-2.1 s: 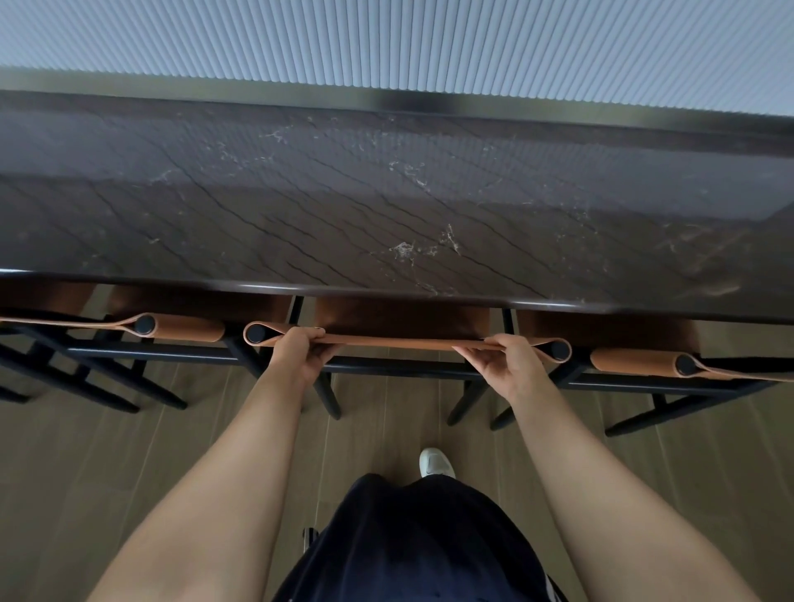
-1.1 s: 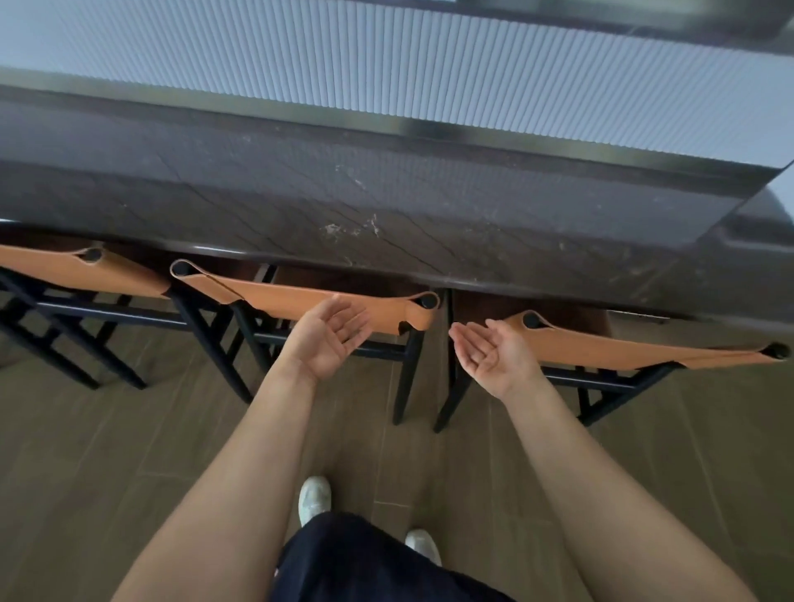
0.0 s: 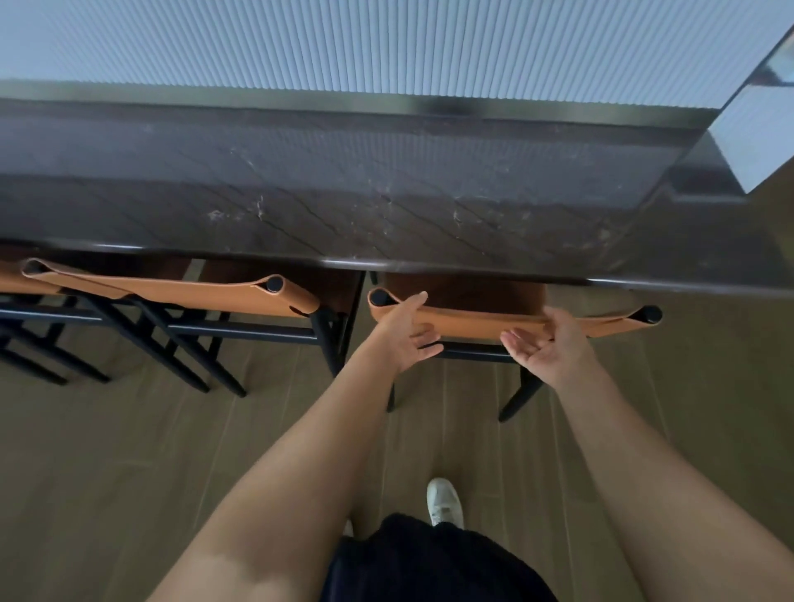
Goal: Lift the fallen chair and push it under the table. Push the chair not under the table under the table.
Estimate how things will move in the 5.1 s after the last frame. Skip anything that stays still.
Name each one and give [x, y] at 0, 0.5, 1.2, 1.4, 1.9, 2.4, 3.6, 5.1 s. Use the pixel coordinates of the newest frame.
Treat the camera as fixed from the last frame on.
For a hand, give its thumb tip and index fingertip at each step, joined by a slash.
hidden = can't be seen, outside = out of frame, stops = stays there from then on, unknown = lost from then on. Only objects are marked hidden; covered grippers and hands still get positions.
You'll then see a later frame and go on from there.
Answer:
tan leather chair with black frame: [511, 324] [500, 318] [498, 314] [506, 324] [506, 324] [506, 324] hidden hidden
left hand: [431, 299]/[422, 316] [434, 300]/[429, 301] [434, 289]/[431, 293] [425, 284]/[423, 293] [296, 299]/[315, 294] [29, 376]/[64, 355] outside outside
right hand: [534, 309]/[531, 318] [557, 306]/[555, 303] [552, 296]/[546, 300] [549, 296]/[541, 307] [448, 308]/[422, 324] [187, 338]/[185, 333] outside outside

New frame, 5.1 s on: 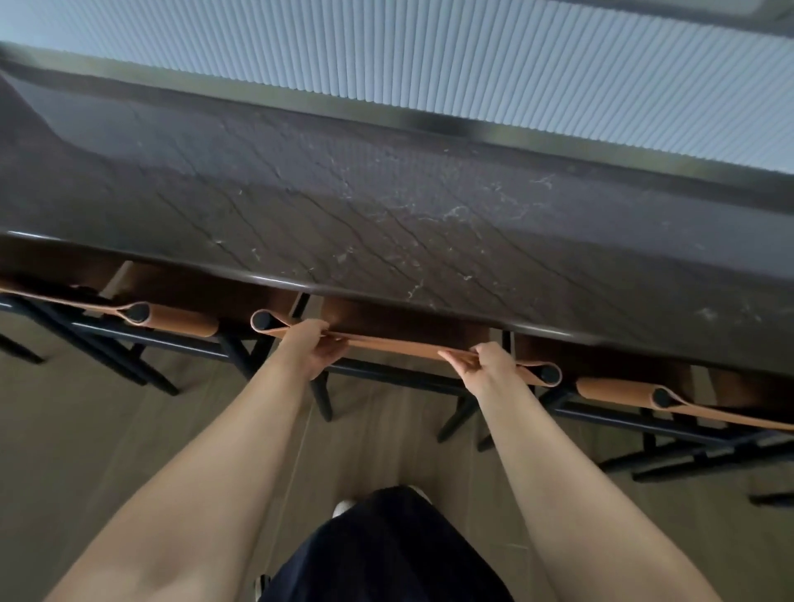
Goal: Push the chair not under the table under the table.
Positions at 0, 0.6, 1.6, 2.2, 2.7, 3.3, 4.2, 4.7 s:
tan leather chair with black frame: [403, 348] [404, 349] [431, 350] stops
tan leather chair with black frame: [62, 302] [62, 302] [62, 302] [62, 302] [62, 302] [78, 303] hidden hidden
left hand: [327, 330]/[332, 330] [332, 328]/[336, 334] [117, 359]/[131, 351] outside outside outside unknown
right hand: [469, 354]/[470, 344] [467, 345]/[469, 344] [267, 315]/[261, 314] [69, 323]/[69, 326] [52, 291]/[61, 307] [89, 297]/[117, 295] unknown

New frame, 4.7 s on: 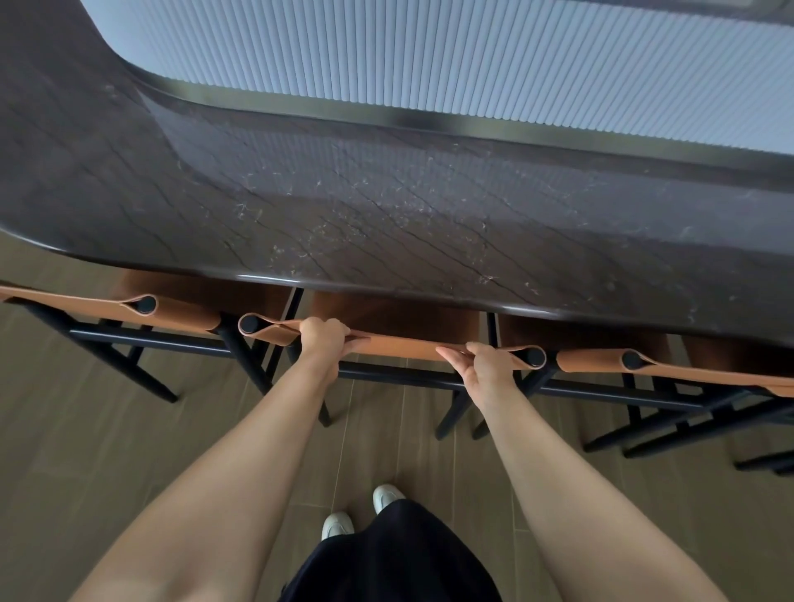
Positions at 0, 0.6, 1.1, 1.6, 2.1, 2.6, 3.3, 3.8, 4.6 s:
tan leather chair with black frame: [68, 304] [68, 304] [68, 304] [68, 304] [68, 304] [68, 304] [102, 301] [123, 302] [140, 292]

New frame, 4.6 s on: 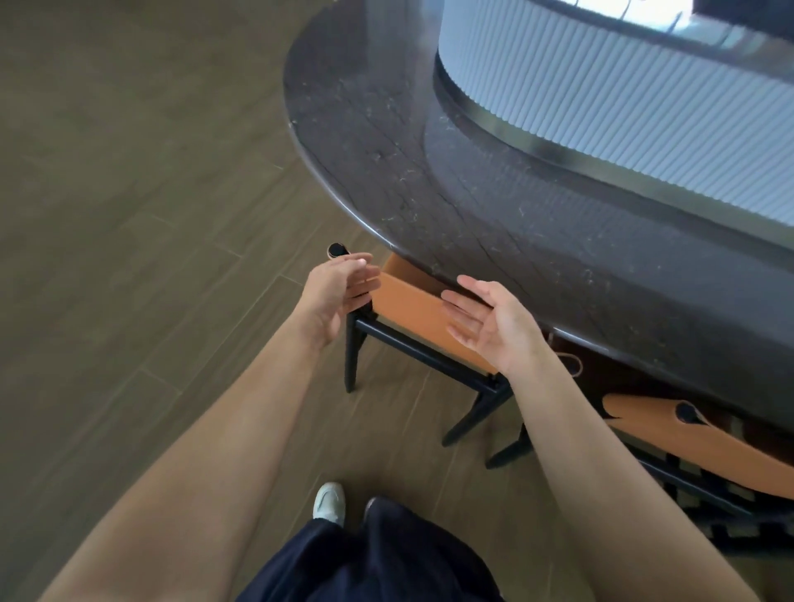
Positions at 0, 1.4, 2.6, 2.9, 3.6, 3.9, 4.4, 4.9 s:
left hand: [360, 265]/[374, 259] outside outside outside outside outside outside outside
right hand: [479, 285]/[459, 278] [100, 69]/[116, 70] outside outside outside outside outside outside

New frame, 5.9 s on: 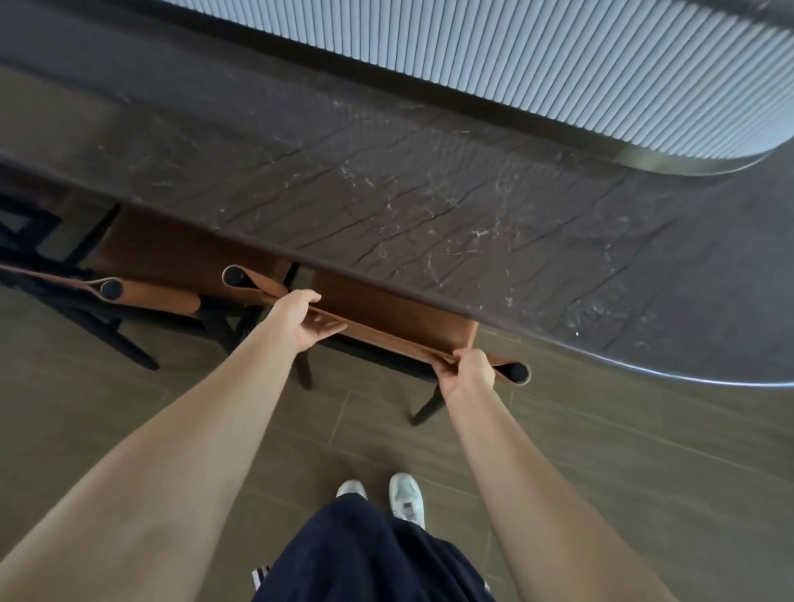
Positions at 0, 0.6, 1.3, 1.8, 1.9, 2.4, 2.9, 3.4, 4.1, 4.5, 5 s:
tan leather chair with black frame: [376, 336] [405, 354] [435, 349] stops
left hand: [326, 301]/[325, 297] [355, 331]/[356, 317] [396, 324]/[386, 311] [395, 316]/[384, 310] [385, 318]/[367, 310] [302, 366]/[297, 329] outside outside outside outside outside
right hand: [449, 359]/[454, 348] [484, 381]/[496, 367] [521, 367]/[528, 362] [533, 356]/[522, 364] [526, 356]/[515, 365] [474, 365]/[455, 354] [238, 491]/[236, 451] outside outside/[12, 286] [23, 274]/[22, 290] [59, 274]/[60, 278]

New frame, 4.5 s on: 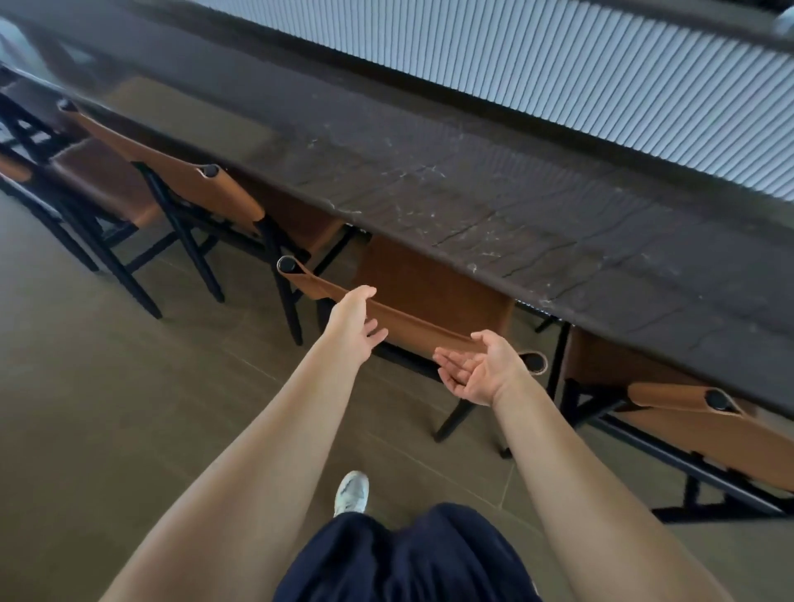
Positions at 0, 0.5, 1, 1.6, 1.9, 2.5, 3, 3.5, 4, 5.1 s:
tan leather chair with black frame: [407, 329] [406, 329] [407, 334] [428, 342] [421, 330] [428, 316] [434, 312] [429, 328] [447, 320] [462, 319]
left hand: [377, 293]/[360, 298] [362, 279]/[353, 286] [356, 300]/[357, 292] [383, 306]/[373, 295] [377, 291]/[370, 281] [386, 275]/[380, 263] [392, 268]/[384, 255] [378, 278]/[371, 278] [397, 276]/[390, 265] [412, 280]/[400, 265]
right hand: [466, 339]/[445, 350] [467, 337]/[455, 339] [471, 354]/[482, 344] [495, 362]/[507, 353] [487, 347]/[497, 342] [494, 327]/[503, 326] [501, 323]/[513, 320] [490, 346]/[497, 337] [505, 339]/[515, 331] [526, 330]/[534, 326]

